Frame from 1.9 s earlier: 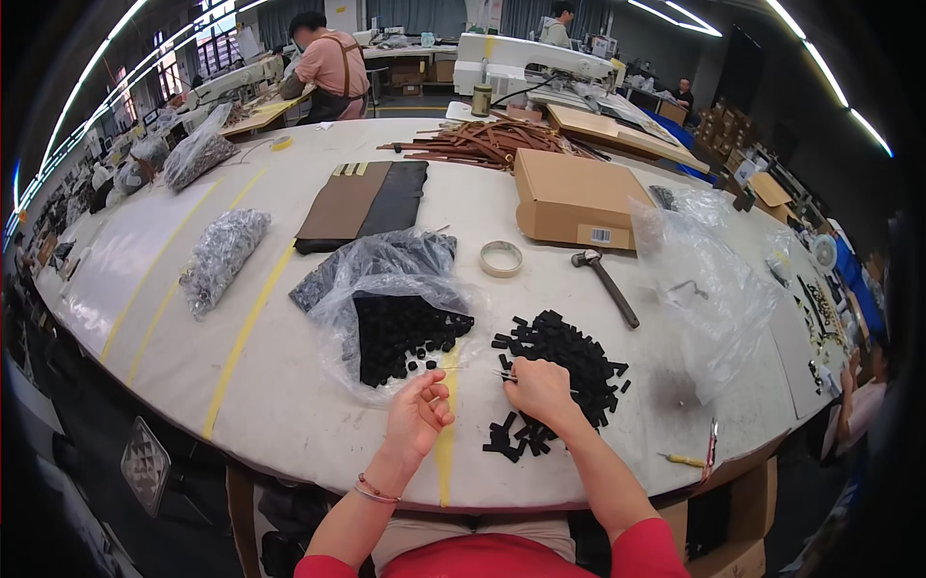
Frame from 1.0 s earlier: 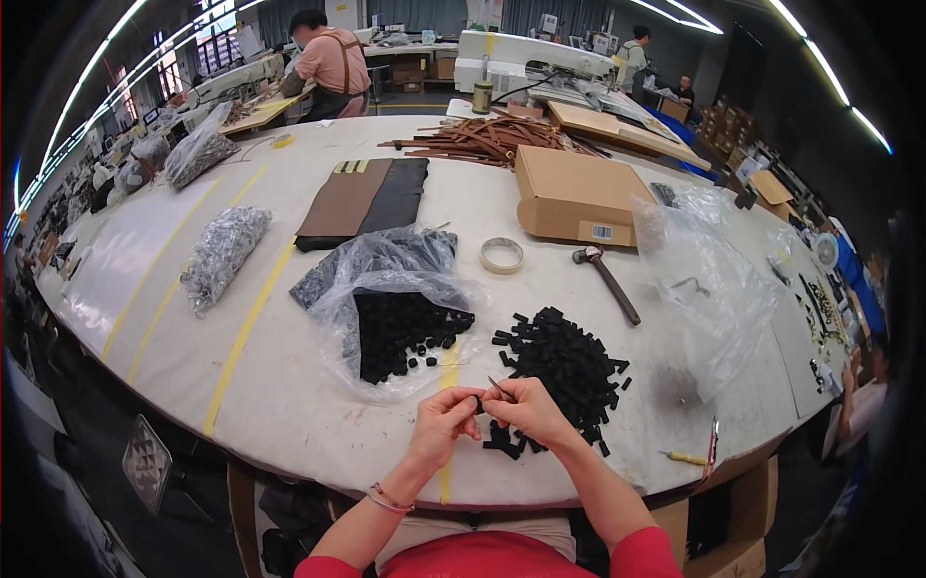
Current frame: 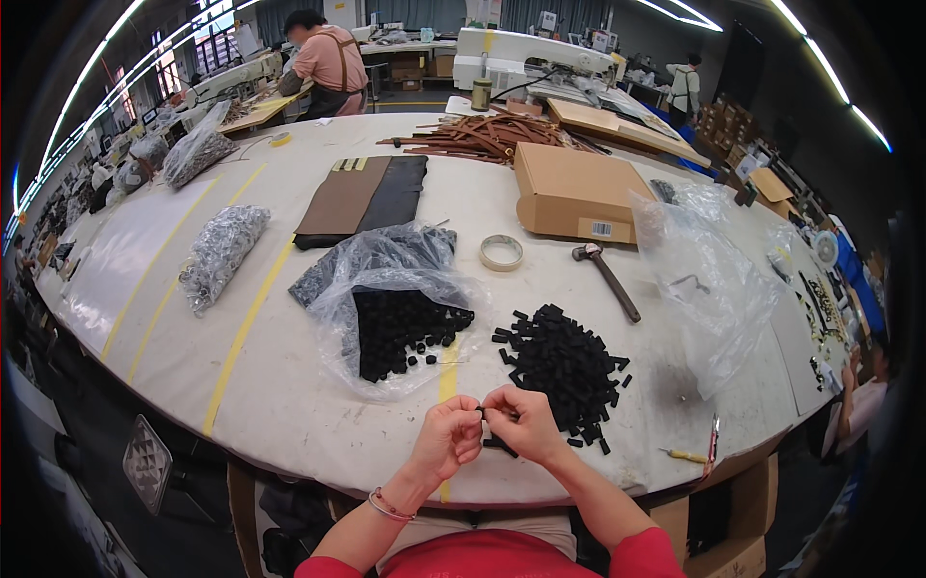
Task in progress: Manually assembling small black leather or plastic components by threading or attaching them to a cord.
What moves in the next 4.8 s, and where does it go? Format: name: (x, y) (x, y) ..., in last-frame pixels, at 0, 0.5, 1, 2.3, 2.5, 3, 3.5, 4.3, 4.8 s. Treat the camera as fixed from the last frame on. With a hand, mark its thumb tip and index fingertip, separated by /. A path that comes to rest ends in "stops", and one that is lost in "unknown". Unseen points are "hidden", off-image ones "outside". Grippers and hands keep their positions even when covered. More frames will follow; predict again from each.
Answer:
metal tweezers: (503, 413) (505, 402) (488, 401) (474, 410) (488, 391) (476, 391) (492, 360) (493, 414) (493, 413)
small black loop: (480, 412) (485, 429) (468, 410) (461, 408) (476, 388) (443, 390) hidden hidden hidden
left hand: (474, 407)/(473, 413) (481, 428)/(479, 426) (465, 409)/(466, 402) (454, 406)/(466, 407) (480, 423)/(491, 421) (433, 387)/(450, 402) (446, 386)/(451, 383) (456, 400)/(462, 408) (460, 406)/(469, 415)
right hand: (486, 410)/(490, 404) (493, 431)/(498, 423) (483, 409)/(488, 409) (480, 416)/(486, 413) (489, 397)/(491, 395) (482, 406)/(483, 399) (499, 365)/(506, 360) (476, 407)/(470, 398) (472, 412)/(469, 405)

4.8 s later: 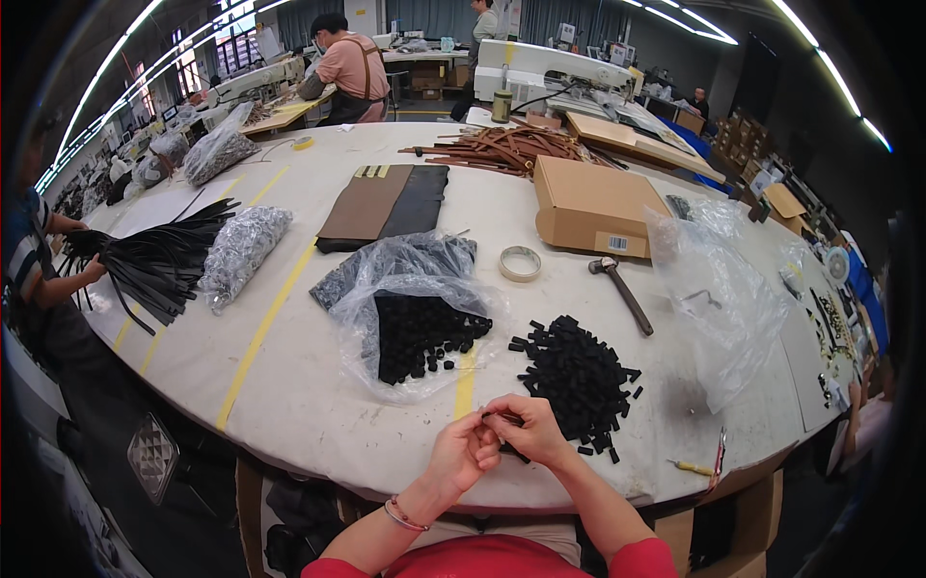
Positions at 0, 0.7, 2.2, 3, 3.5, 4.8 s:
metal tweezers: (509, 419) (505, 427) (517, 431) (504, 421) (492, 431) (491, 446)
small black loop: (483, 416) (485, 413) (495, 439) (489, 433) (473, 426) (480, 443)
left hand: (477, 411)/(486, 421) (472, 408)/(486, 424) (492, 440)/(490, 440) (486, 431)/(483, 429) (468, 421)/(476, 418) (471, 444)/(484, 439)
right hand: (489, 418)/(486, 410) (492, 417)/(492, 409) (503, 434)/(501, 431) (488, 424)/(496, 427) (501, 428)/(495, 430) (497, 451)/(491, 452)

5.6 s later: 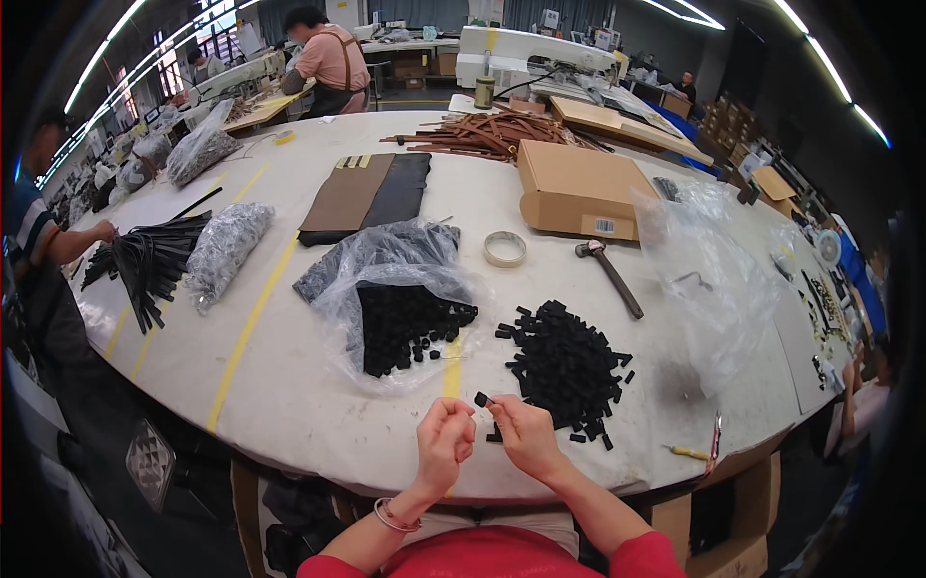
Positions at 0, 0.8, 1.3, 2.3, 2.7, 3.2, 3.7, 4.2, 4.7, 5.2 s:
metal tweezers: (492, 403) (506, 355) (486, 413) (505, 402) (503, 399) (500, 411) (495, 412) (495, 419) (513, 422) (505, 417)
small black loop: hidden hidden (474, 404) (474, 408) (478, 408) (478, 405) (477, 406) (480, 415) (485, 427) (479, 427)
left hand: (464, 419)/(472, 420) (426, 361)/(441, 369) (463, 397)/(474, 401) (466, 406)/(469, 402) (469, 408)/(472, 404) (468, 406)/(470, 407) (469, 411)/(471, 411) (476, 412)/(475, 416) (482, 428)/(480, 427) (478, 425)/(474, 425)
right hand: (491, 411)/(491, 405) (518, 360)/(521, 356) (499, 407)/(484, 396) (481, 410)/(476, 406) (483, 410)/(481, 410) (486, 408)/(487, 404) (485, 409)/(486, 405) (483, 413)/(486, 408) (487, 415)/(487, 413) (483, 436)/(490, 431)

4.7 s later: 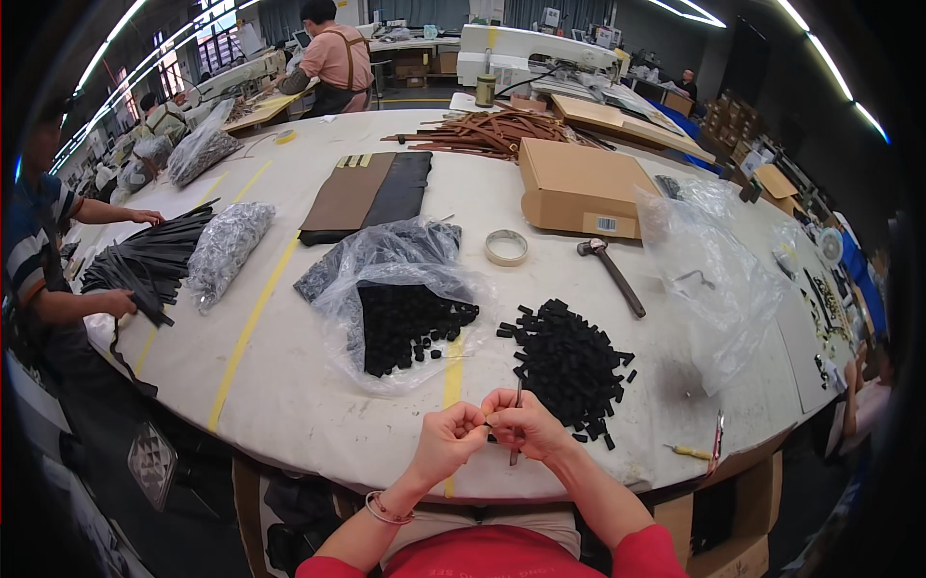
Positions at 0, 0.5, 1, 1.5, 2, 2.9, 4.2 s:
metal tweezers: (517, 422) (508, 417) (486, 415) (480, 423) (483, 426) (478, 413) (494, 423)
small black loop: (488, 426) (482, 427) (461, 413) (464, 416) (468, 420) (468, 412) hidden
left hand: (485, 427)/(482, 426) (481, 425)/(477, 424) (456, 410)/(464, 403) (458, 414)/(465, 408) (460, 422)/(471, 414) (464, 421)/(474, 410) (461, 415)/(467, 413)
right hand: (490, 414)/(490, 413) (486, 436)/(493, 431) (480, 425)/(484, 432) (490, 428)/(481, 430) (487, 435)/(485, 441) (487, 420)/(486, 417) (502, 429)/(507, 422)

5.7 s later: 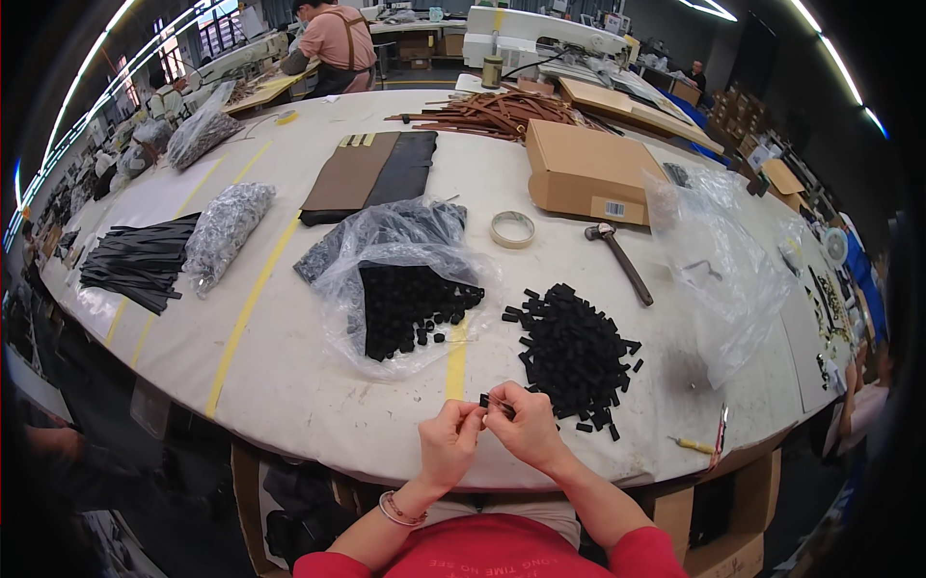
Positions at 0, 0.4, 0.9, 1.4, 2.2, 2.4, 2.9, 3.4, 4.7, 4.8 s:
metal tweezers: (503, 407) (492, 444) (494, 444) (525, 411) (488, 411) (482, 415) (484, 432) (488, 436) (478, 409) (480, 411)
small black loop: (485, 402) (488, 421) (488, 421) (493, 432) (466, 410) (469, 412) (474, 429) (478, 433) (468, 403) (470, 398)
left hand: (476, 411)/(478, 411) (480, 411)/(480, 416) (481, 415)/(482, 418) (485, 433)/(485, 431) (461, 408)/(464, 400) (462, 412)/(471, 404) (466, 425)/(479, 422) (473, 429)/(485, 430) (457, 403)/(474, 412) (454, 401)/(468, 407)
right hand: (490, 407)/(493, 403) (493, 424)/(493, 416) (497, 425)/(495, 420) (496, 422)/(497, 420) (486, 419)/(492, 415) (486, 421)/(492, 425) (492, 439)/(491, 444) (496, 442)/(492, 445) (487, 413)/(482, 397) (486, 410)/(480, 396)

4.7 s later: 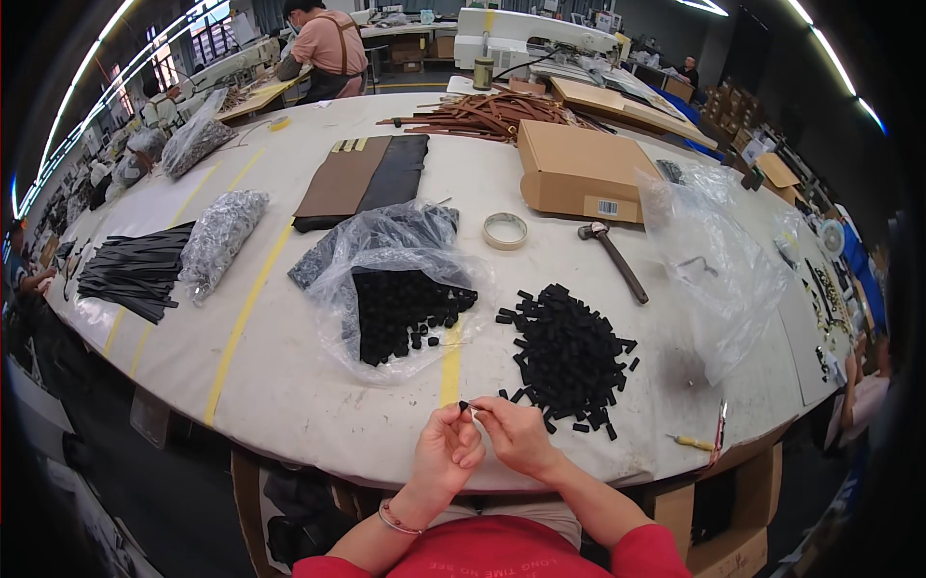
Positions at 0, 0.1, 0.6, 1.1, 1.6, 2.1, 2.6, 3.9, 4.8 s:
metal tweezers: (473, 412) (475, 414) (492, 407) (508, 382) (510, 408) (506, 409) (506, 406) (491, 403) (477, 426)
small black loop: hidden hidden (487, 408) (482, 394) (486, 399) (481, 401) (487, 400) (475, 407) (466, 423)
left hand: (452, 407)/(469, 415) (449, 404)/(463, 410) (446, 374)/(456, 374) (478, 398)/(485, 398) (472, 402)/(478, 405) (469, 404)/(476, 408) (480, 408)/(479, 407) (472, 405)/(470, 402) (460, 422)/(473, 418)
right hand: (482, 416)/(477, 400) (481, 413)/(475, 399) (498, 410)/(506, 400) (489, 394)/(488, 394) (486, 406)/(481, 390) (489, 408)/(481, 398) (493, 408)/(496, 401) (478, 406)/(487, 398) (491, 433)/(485, 435)

